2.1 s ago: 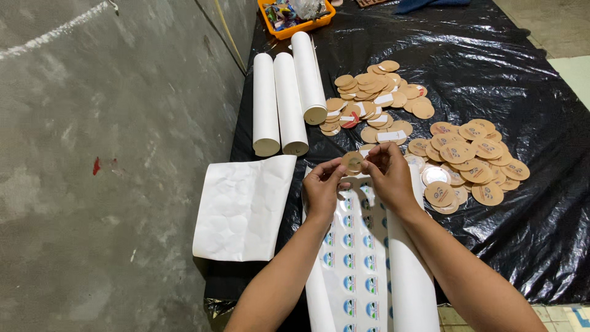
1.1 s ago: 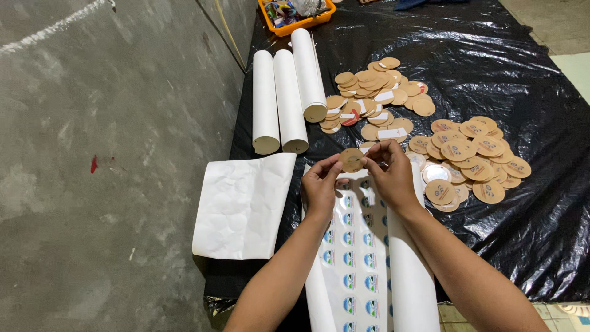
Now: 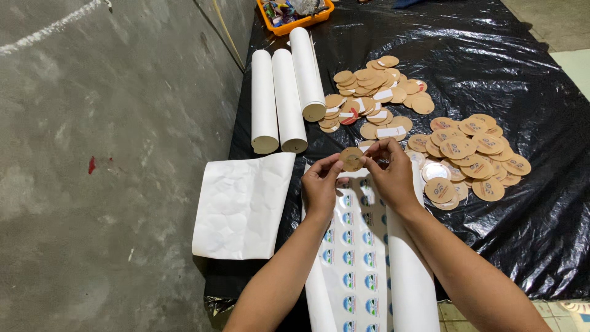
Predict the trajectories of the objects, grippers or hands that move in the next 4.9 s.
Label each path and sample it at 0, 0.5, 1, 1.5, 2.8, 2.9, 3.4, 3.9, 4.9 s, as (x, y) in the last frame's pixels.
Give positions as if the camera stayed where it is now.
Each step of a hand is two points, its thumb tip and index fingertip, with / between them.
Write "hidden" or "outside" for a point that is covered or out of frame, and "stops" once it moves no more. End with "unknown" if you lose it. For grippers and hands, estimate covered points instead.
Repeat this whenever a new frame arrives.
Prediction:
right hand: (364, 157)/(372, 150) (362, 157)/(371, 150) (362, 158)/(371, 151) (361, 160)/(370, 151) (353, 160)/(372, 144) (342, 161)/(360, 154) (362, 148)/(354, 168) (352, 163)/(351, 166) (354, 165)/(355, 146)

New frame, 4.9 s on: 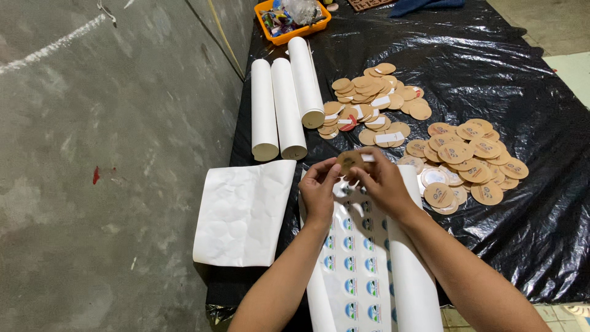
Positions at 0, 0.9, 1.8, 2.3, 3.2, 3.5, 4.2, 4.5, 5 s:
rolled white sheet of logo stickers: (372, 255) (372, 255) (372, 255) (372, 255) (371, 252) (377, 245) (368, 235) (369, 233) (368, 227)
pile of brown discs with logos: (466, 164) (466, 164) (478, 163) (499, 162) (494, 162) stops
left hand: (339, 165)/(334, 161) (337, 176)/(342, 168) (338, 176)/(344, 171) (338, 175)/(343, 172) (324, 171)/(319, 155) (343, 203)/(310, 174) (343, 192)/(340, 181) (342, 201)/(344, 185) (347, 203)/(343, 187)
right hand: (353, 171)/(353, 152) (435, 152)/(446, 136) (409, 160)/(414, 142) (436, 156)/(444, 140) (364, 204)/(369, 190) (375, 196)/(382, 189) (338, 211)/(354, 215) (339, 208)/(354, 214) (343, 203)/(352, 213)

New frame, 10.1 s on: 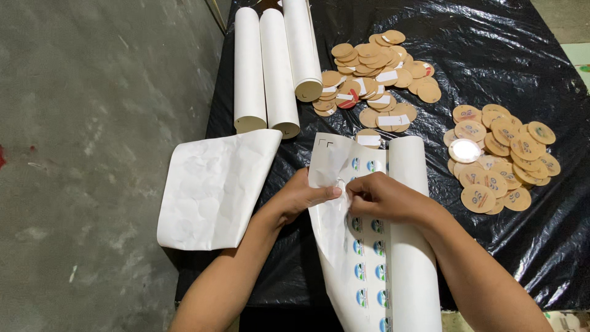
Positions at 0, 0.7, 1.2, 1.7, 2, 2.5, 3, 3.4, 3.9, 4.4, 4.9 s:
clear round logo sticker: hidden (352, 201) (352, 196) (350, 197) (349, 198) (340, 174) (343, 178) (346, 176) (350, 180) (347, 185) (351, 184)
left hand: (345, 191)/(337, 182) (341, 198)/(334, 185) (333, 198)/(326, 169) (345, 203)/(349, 188) (347, 202)/(339, 202) (332, 171)/(329, 172) (342, 172)/(336, 170) (348, 177)/(342, 172) (349, 178)/(342, 170) (347, 185)/(341, 177) (352, 186)/(345, 177)
right hand: (352, 201)/(357, 213) (348, 200)/(359, 217) (350, 192)/(355, 211) (354, 186)/(349, 188) (357, 202)/(354, 191) (354, 183)/(348, 171) (349, 179)/(348, 181) (349, 173)/(348, 176) (346, 179)/(345, 177) (346, 187)/(346, 187) (350, 188)/(348, 187)

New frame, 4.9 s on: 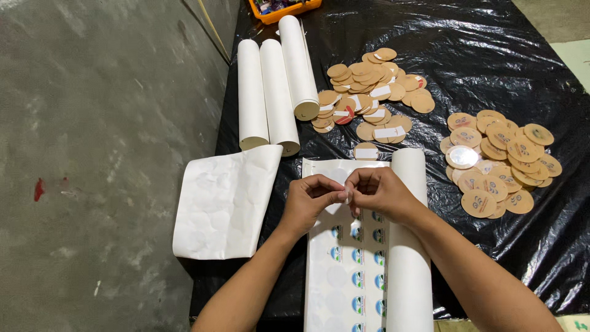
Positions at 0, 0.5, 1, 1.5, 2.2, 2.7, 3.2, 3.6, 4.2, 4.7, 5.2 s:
left hand: (349, 196)/(342, 188) (345, 192)/(339, 183) (347, 191)/(341, 183) (345, 188)/(341, 182) (346, 187)/(343, 179) (345, 186)/(343, 178) (344, 187)/(341, 178) (344, 187)/(341, 179) (338, 185)/(336, 182) (341, 207)/(343, 209) (335, 180)/(336, 184)
right hand: (347, 198)/(345, 197) (345, 191)/(342, 193) (343, 195)/(343, 193) (345, 192)/(346, 192) (349, 190)/(345, 184) (343, 189)/(343, 188) (343, 192)/(343, 188) (345, 188)/(345, 188) (342, 188)/(343, 189) (386, 159)/(386, 163) (343, 195)/(343, 163)

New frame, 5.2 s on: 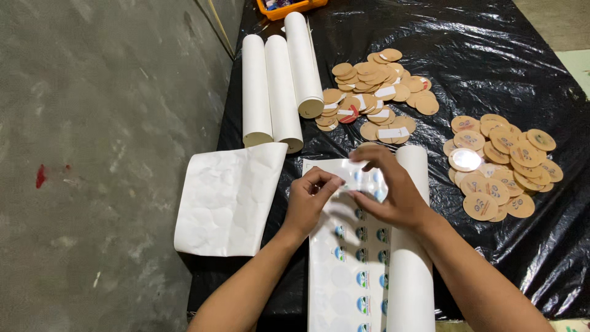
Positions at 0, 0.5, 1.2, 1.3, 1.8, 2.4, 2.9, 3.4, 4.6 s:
round brown cardboard disc with white tape: (369, 148) (369, 148) (369, 148) (369, 148) (365, 146) (343, 178) (340, 181) (338, 176) (339, 171)
clear round logo sticker: (351, 183) (357, 173) (353, 116) (353, 116) (370, 107) (351, 131) (340, 145) (350, 143) (342, 172)
left hand: (340, 178)/(341, 182) (351, 191)/(341, 172) (345, 209)/(348, 194) (344, 211)/(348, 195) (344, 207)/(345, 189) (334, 184)/(331, 184) (335, 182)/(328, 178) (335, 183)/(336, 173) (335, 181)/(332, 170)
right hand: (348, 192)/(350, 160) (364, 169)/(365, 167) (373, 157)/(361, 123) (372, 156)/(358, 123) (374, 143)/(375, 110) (355, 178)/(353, 133) (347, 189)/(343, 141) (356, 168)/(359, 142) (352, 173)/(350, 174)

